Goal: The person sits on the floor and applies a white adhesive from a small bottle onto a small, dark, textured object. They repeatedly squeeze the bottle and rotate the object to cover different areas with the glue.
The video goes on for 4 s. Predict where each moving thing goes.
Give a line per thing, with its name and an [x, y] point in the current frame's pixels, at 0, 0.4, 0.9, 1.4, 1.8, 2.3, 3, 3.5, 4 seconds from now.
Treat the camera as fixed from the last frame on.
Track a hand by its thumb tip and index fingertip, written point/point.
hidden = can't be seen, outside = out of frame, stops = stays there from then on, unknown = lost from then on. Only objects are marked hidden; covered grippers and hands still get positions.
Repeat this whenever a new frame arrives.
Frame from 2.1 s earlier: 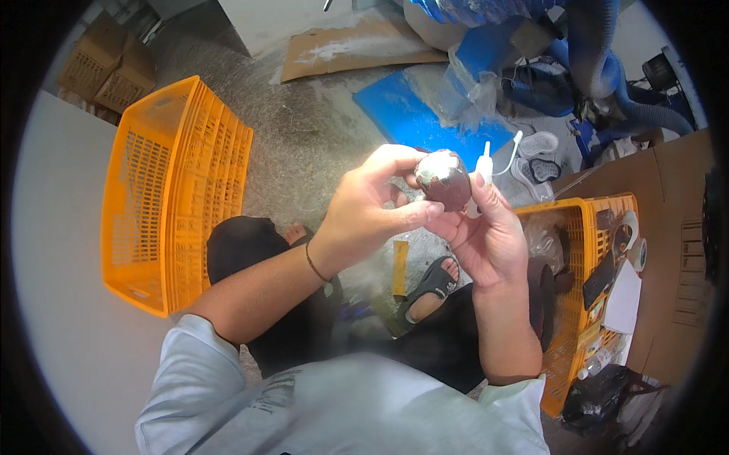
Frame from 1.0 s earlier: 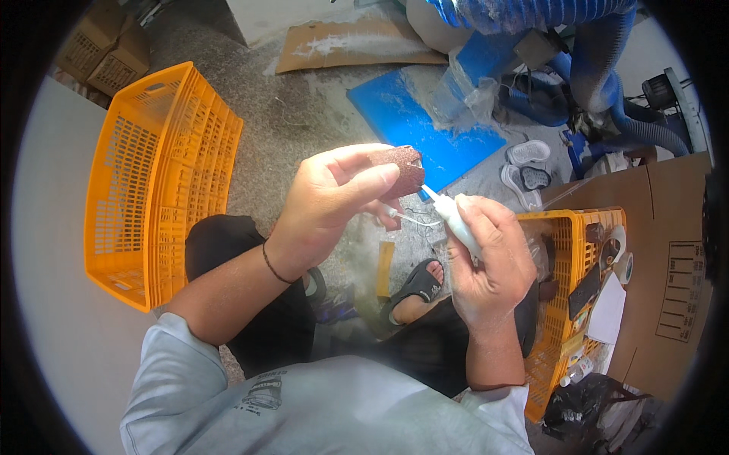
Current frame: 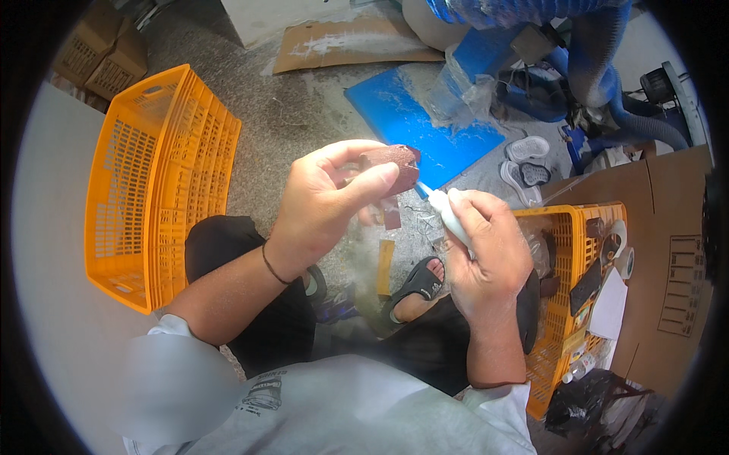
brown sandpaper drum with metal shaft: [391, 171] [389, 171] [392, 189] [387, 190] [388, 191] [380, 159] [387, 170] stops
small white glue bottle: [452, 220] [466, 205] [446, 207] [444, 210] [445, 212] [473, 202] [448, 220] stops
left hand: [391, 174]/[397, 152] [402, 195]/[402, 141] [405, 211]/[405, 155] [401, 209]/[403, 156] [396, 215]/[399, 159] [389, 194]/[392, 133] [390, 196]/[403, 146] stops
right hand: [452, 226]/[454, 196] [437, 209]/[455, 188] [419, 211]/[431, 193] [413, 214]/[426, 195] [413, 215]/[430, 198] [442, 216]/[465, 186] [436, 222]/[449, 200] stops

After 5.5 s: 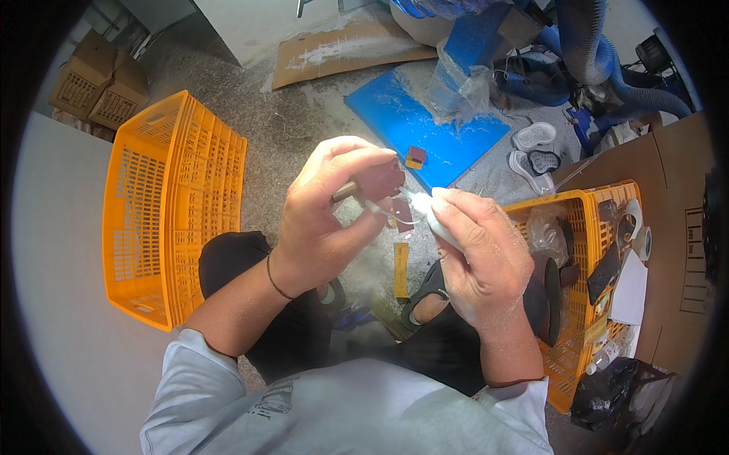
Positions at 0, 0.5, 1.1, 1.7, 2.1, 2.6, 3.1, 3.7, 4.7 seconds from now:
brown sandpaper drum with metal shaft: [378, 180] [368, 176] [379, 197] [376, 196] [376, 198] [376, 198] [375, 198] [376, 184] [373, 185]
small white glue bottle: [440, 221] [467, 201] [440, 205] [439, 211] [441, 214] [441, 213] [442, 215] [447, 225] [445, 219]
left hand: [380, 205]/[391, 156] [379, 197]/[378, 148] [393, 210]/[397, 170] [388, 217]/[389, 160] [388, 222]/[387, 154] [388, 223]/[384, 153] [390, 222]/[390, 161] [383, 198]/[392, 160] [378, 200]/[391, 170]
right hand: [436, 226]/[436, 203] [441, 215]/[459, 187] [402, 214]/[423, 196] [399, 221]/[424, 201] [398, 222]/[425, 203] [400, 224]/[426, 203] [402, 221]/[429, 203] [438, 231]/[446, 202] [439, 226]/[445, 198]

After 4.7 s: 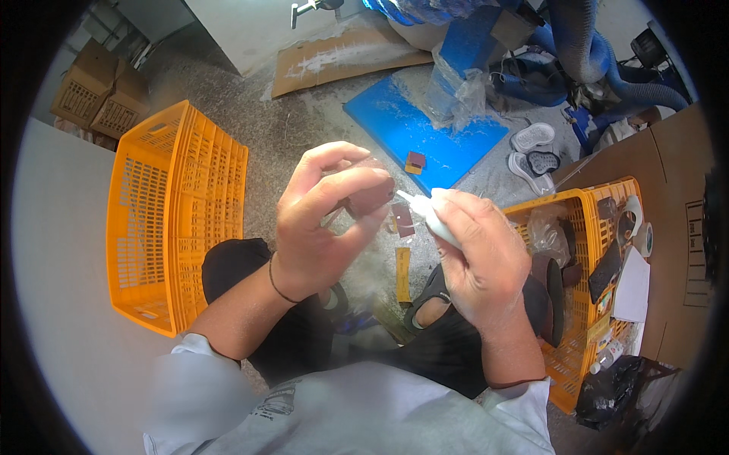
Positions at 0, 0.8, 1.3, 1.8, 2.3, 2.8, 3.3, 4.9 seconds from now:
brown sandpaper drum with metal shaft: [367, 190] [375, 202] [373, 202] [377, 203] [378, 203] [379, 196] [372, 185] [368, 185]
small white glue bottle: [439, 222] [431, 211] [429, 213] [435, 214] [435, 216] [435, 208] [449, 220] [455, 214]
left hand: [373, 204]/[383, 175] [383, 227]/[384, 175] [386, 227]/[381, 170] [391, 232]/[391, 173] [391, 230]/[392, 176] [395, 224]/[386, 166] [376, 209]/[383, 167] [377, 208]/[378, 166]
right hand: [433, 228]/[437, 201] [402, 219]/[414, 199] [402, 220]/[412, 203] [409, 222]/[418, 207] [409, 223]/[419, 208] [409, 214]/[420, 196] [436, 224]/[443, 198] [442, 218]/[453, 192]

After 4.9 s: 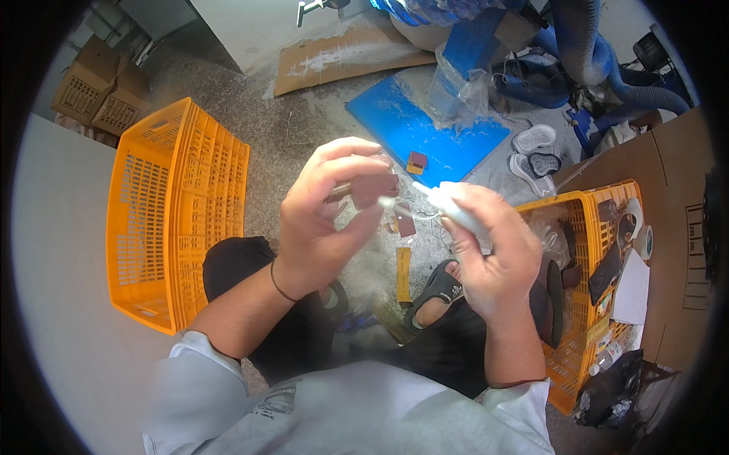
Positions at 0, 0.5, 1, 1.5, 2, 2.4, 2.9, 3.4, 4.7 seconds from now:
brown sandpaper drum with metal shaft: [372, 184] [378, 201] [378, 202] [377, 203] [378, 203] [378, 203] [376, 202] [369, 184] [371, 188]
small white glue bottle: [459, 214] [436, 211] [433, 214] [435, 215] [434, 216] [435, 216] [433, 213] [452, 219] [437, 226]
left hand: [381, 208]/[383, 166] [390, 220]/[387, 172] [395, 222]/[389, 171] [401, 228]/[389, 167] [391, 226]/[387, 169] [402, 229]/[388, 165] [393, 226]/[388, 168] [374, 202]/[384, 169] [381, 203]/[394, 176]
right hand: [445, 218]/[457, 192] [405, 219]/[422, 194] [409, 221]/[419, 206] [409, 224]/[420, 207] [409, 224]/[419, 205] [407, 225]/[420, 207] [407, 225]/[419, 204] [433, 227]/[445, 198] [428, 250]/[424, 207]

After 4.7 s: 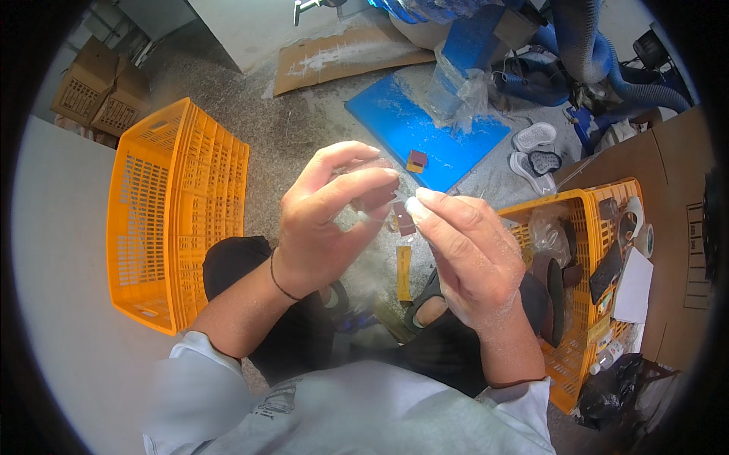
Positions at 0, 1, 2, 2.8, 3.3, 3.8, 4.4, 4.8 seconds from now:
brown sandpaper drum with metal shaft: [370, 188] [374, 193] [376, 201] [378, 202] [377, 205] [377, 209] [364, 203] [366, 202]
small white glue bottle: [436, 225] [460, 202] [430, 214] [435, 214] [435, 217] [434, 221] [448, 238] [444, 241]
left hand: [380, 203]/[393, 175] [386, 215]/[391, 179] [405, 226]/[385, 165] [392, 226]/[393, 171] [389, 232]/[392, 172] [389, 236]/[394, 176] [374, 217]/[383, 178] [379, 216]/[386, 178]
right hand: [428, 249]/[423, 207] [428, 209]/[445, 181] [397, 229]/[415, 196] [405, 228]/[419, 198] [409, 228]/[420, 210] [407, 233]/[417, 214] [434, 241]/[445, 214] [441, 251]/[439, 216]

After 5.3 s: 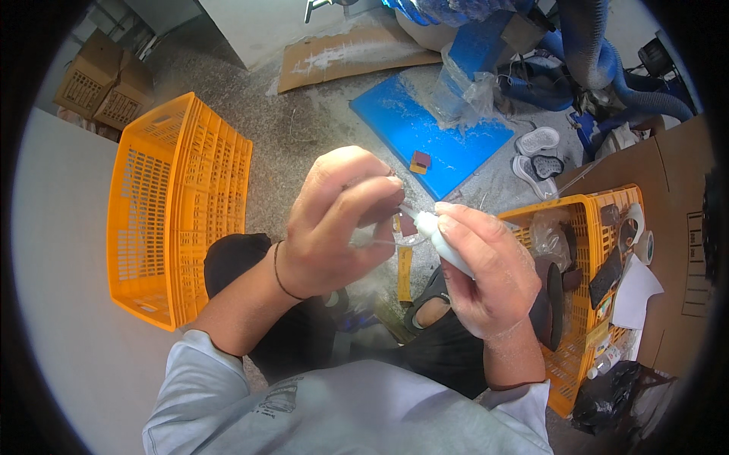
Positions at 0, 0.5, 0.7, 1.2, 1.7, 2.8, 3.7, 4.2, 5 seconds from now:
brown sandpaper drum with metal shaft: [377, 202] [379, 204] [379, 204] [379, 205] [377, 200] [394, 227] [396, 236] [396, 232] [402, 217]
small white glue bottle: [447, 242] [444, 241] [445, 241] [446, 241] [480, 209] [457, 239] [458, 259] [457, 255] [461, 225]
left hand: [381, 214]/[398, 182] [385, 211]/[402, 186] [386, 211]/[403, 186] [387, 213]/[403, 186] [380, 211]/[397, 178] [401, 241]/[417, 219] [409, 247]/[417, 232] [404, 243]/[416, 227] [407, 244]/[394, 173]
right hand: [450, 253]/[442, 215] [448, 251]/[444, 214] [452, 251]/[445, 216] [453, 251]/[446, 215] [444, 231]/[462, 197] [419, 250]/[438, 226] [421, 279]/[446, 237] [421, 272]/[446, 237] [425, 238]/[448, 215]

